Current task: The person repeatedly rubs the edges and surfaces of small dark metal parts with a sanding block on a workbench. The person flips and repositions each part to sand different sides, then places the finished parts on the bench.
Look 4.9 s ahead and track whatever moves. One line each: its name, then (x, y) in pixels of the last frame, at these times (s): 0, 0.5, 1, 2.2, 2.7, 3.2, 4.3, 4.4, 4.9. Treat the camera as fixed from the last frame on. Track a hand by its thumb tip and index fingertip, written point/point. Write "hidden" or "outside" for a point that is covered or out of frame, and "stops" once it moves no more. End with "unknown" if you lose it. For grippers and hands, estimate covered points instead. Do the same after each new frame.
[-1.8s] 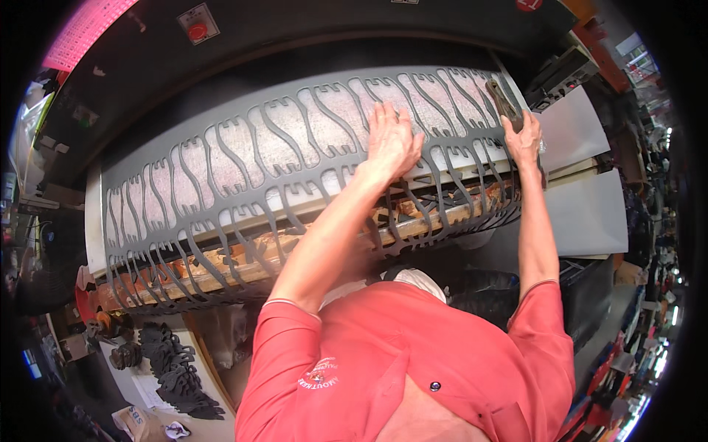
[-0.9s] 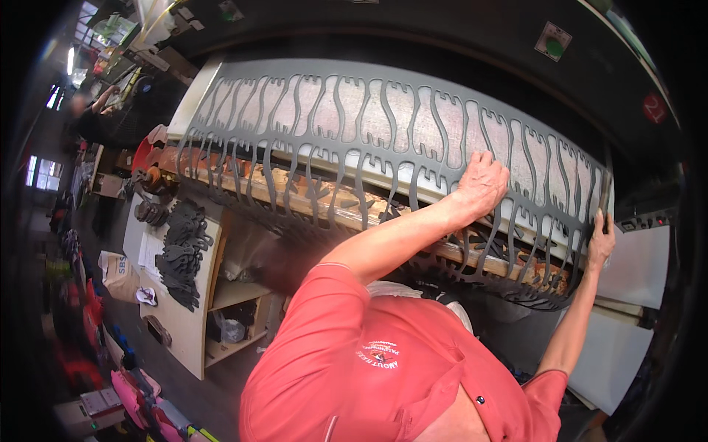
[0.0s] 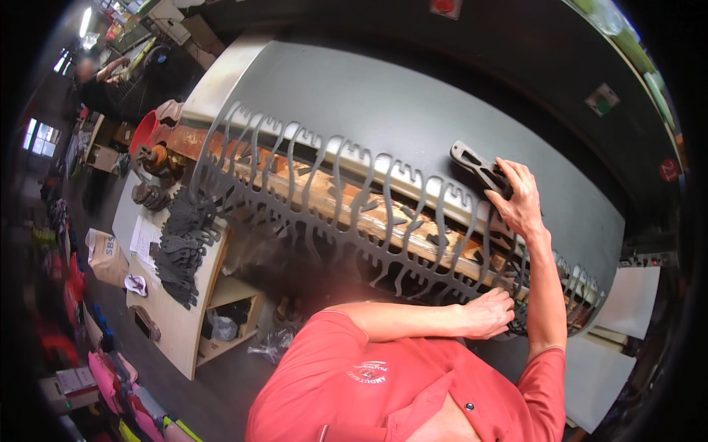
metal cutting die: (480, 169) (484, 173) (483, 167) (307, 81) (300, 92) (304, 94) (263, 75) stops
large gray sheet with cutouts: (404, 160) (381, 150) (381, 150) (349, 153) (329, 136) (340, 146) (318, 125) stops
left hand: (503, 327)/(504, 316) (333, 324)/(348, 306) (247, 100)/(248, 89) (246, 94)/(244, 92) (243, 90)/(240, 89) (245, 99)/(242, 101) stops
right hand: (493, 193)/(502, 162) (486, 183)/(497, 161) (480, 179)/(493, 161) (301, 98)/(313, 79) (290, 113)/(305, 80) (300, 123)/(308, 93) (257, 96)/(264, 67) (256, 95)/(265, 66) (255, 103)/(264, 72)

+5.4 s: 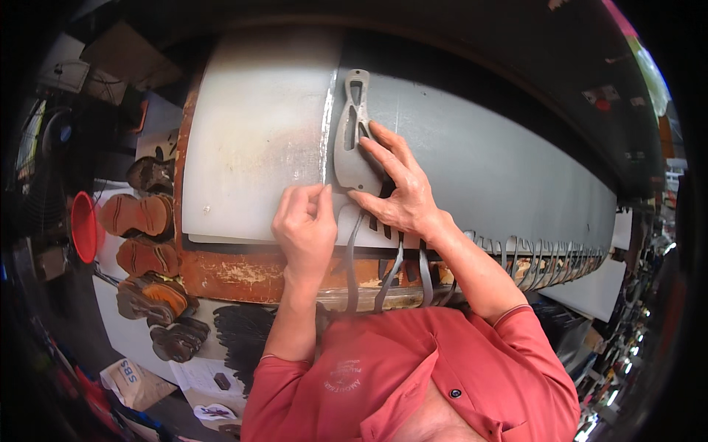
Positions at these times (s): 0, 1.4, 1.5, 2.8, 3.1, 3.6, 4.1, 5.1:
metal cutting die: (355, 135) hidden hidden (328, 123) (337, 127) (429, 132) (472, 139) (438, 134)
wooden sliding press table with white cutting board: (376, 232) (386, 184) (390, 180) (374, 231) stops
dark gray slotted cut piece: hidden hidden hidden hidden hidden (360, 138) (328, 116) (253, 326)
left hand: (325, 192)/(320, 191) (373, 196)/(364, 194) (375, 198)/(367, 194) (346, 238)/(351, 227) (317, 171)/(306, 140) (329, 162)/(323, 135) (322, 139)/(325, 137) (228, 339)/(232, 326)
right hand: (356, 194)/(363, 138) (431, 178)/(434, 177) (428, 181)/(432, 180) (306, 164)/(316, 112) (326, 164)/(330, 121) (466, 156)/(441, 107) (534, 196)/(512, 118) (433, 162)/(451, 126)

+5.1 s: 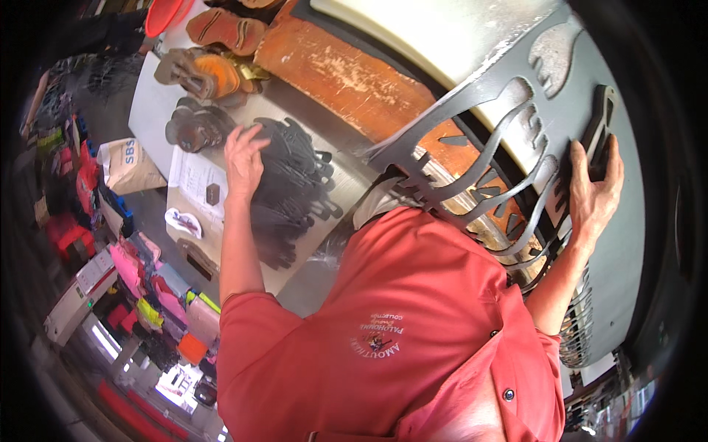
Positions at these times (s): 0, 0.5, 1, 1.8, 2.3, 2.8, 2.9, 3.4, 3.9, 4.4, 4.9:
metal cutting die: (598, 130) (595, 115) (584, 88) (590, 80) (590, 80) (590, 80) (590, 80) (590, 80) (590, 80) (590, 80) (598, 98)
wooden sliding press table with white cutting board: (498, 144) (498, 144) (498, 144) (498, 144) (593, 108) (617, 93) (622, 88) (621, 111) (625, 127) (604, 194) (604, 194)
left hand: (251, 153)/(264, 142) (397, 54)/(417, 22) (548, 146)/(572, 103) (497, 170)/(501, 160) (541, 109)/(534, 108) (572, 65)/(564, 64) (577, 60)/(572, 57) (592, 123)/(587, 116) (581, 141)/(575, 135) (560, 144)/(549, 137) (548, 81)/(558, 67)
right hand: (579, 145)/(611, 137) (608, 141)/(597, 95) (597, 106)/(610, 89) (557, 156)/(587, 134) (609, 101)/(616, 93) unknown

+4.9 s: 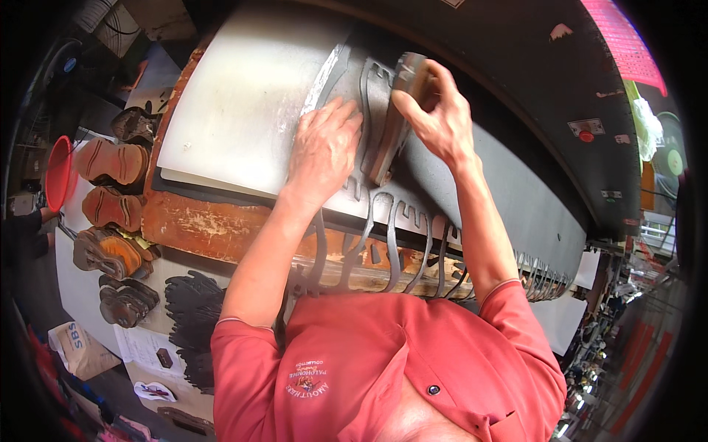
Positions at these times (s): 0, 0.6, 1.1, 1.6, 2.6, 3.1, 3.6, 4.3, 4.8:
metal cutting die: (396, 116) (432, 176) (425, 212) (440, 194) (407, 139) (409, 134) (412, 122) (420, 90) hidden
wooden sliding press table with white cutting board: (376, 210) (376, 210) (376, 210) (376, 210) (376, 210) (376, 210) (376, 210) (419, 121) (428, 95)
dark gray slotted cut piece: (378, 105) (411, 161) (234, 139) (123, 301) (191, 304) stops
left hand: (354, 134)/(357, 115) (434, 163)/(442, 147) (169, 97)/(205, 90) (132, 280)/(131, 281) (398, 186)/(390, 135) (398, 189)/(397, 145) (400, 168)/(400, 128) (392, 182)/(383, 183) (397, 131)/(385, 134)
right hand: (396, 97)/(424, 65) (403, 194)/(454, 152) (398, 228)/(465, 216) (409, 214)/(490, 170) (417, 169)/(402, 147) (412, 192)/(423, 140) (412, 175)/(422, 129) (420, 117)/(440, 97) (436, 44)/(445, 29)

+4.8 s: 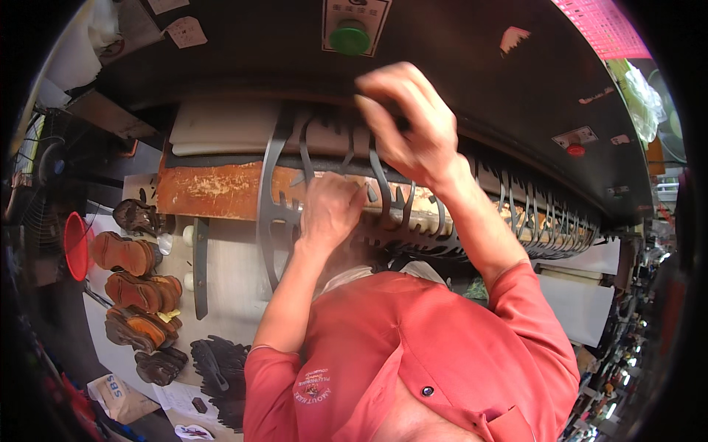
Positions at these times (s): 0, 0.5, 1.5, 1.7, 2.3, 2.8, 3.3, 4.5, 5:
metal cutting die: hidden hidden (375, 141) (372, 170) (421, 172) (415, 229) (427, 235) (457, 204) (435, 234)
wooden sliding press table with white cutting board: (371, 166) (389, 166) (376, 213) (382, 276) stops
dark gray slotted cut piece: hidden hidden hidden hidden hidden hidden (348, 236) (214, 356) hidden
left hand: (363, 192)/(351, 199) (372, 169)/(366, 168) (381, 254)/(375, 245) (359, 265)/(360, 259) (347, 223)/(352, 206) (447, 294)/(410, 223) (315, 256)/(331, 244) (192, 357)/(186, 355) (228, 297)/(220, 281)
right hand: (365, 103)/(366, 85) (414, 166)/(417, 168) (418, 209)/(420, 209) (371, 203)/(380, 163) (449, 189)/(434, 146) (430, 259)/(429, 213) (465, 255)/(446, 209) (449, 224)/(466, 193) (461, 233)/(424, 222)

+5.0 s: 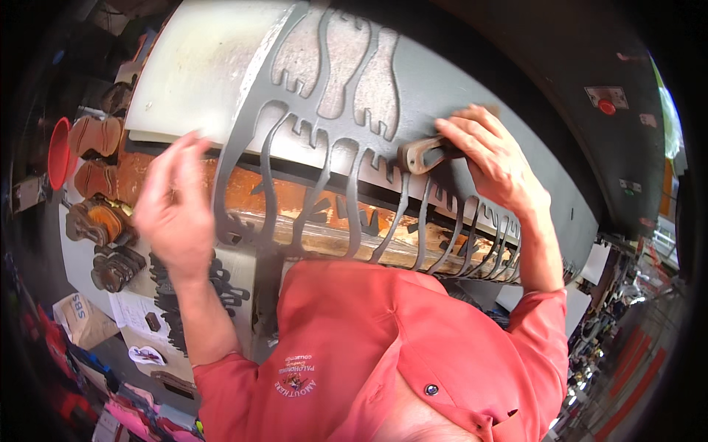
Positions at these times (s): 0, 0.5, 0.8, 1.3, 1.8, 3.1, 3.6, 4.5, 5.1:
metal cutting die: (448, 141) (424, 97) (424, 94) (419, 92) (422, 99) hidden hidden (378, 157) (420, 294)
wooden sliding press table with white cutting board: (365, 182) (365, 182) (365, 182) (365, 182) (365, 182) (374, 159) (388, 168) (334, 275) (334, 275)
left hand: (192, 157)/(190, 137) (419, 167)/(412, 113) (414, 163)/(415, 119) (411, 163)/(412, 119) (363, 194)/(370, 162) (379, 175)/(380, 168) (401, 191)/(393, 186) (340, 209)/(348, 187) (388, 316)/(405, 271)
right hand: (475, 154)/(440, 121) (446, 85)/(453, 63) (443, 89)/(444, 69) (440, 92)/(438, 74) (445, 143)/(457, 118) (440, 177)/(442, 172) (428, 182)/(431, 176) (353, 148)/(403, 106) (385, 287)/(447, 298)

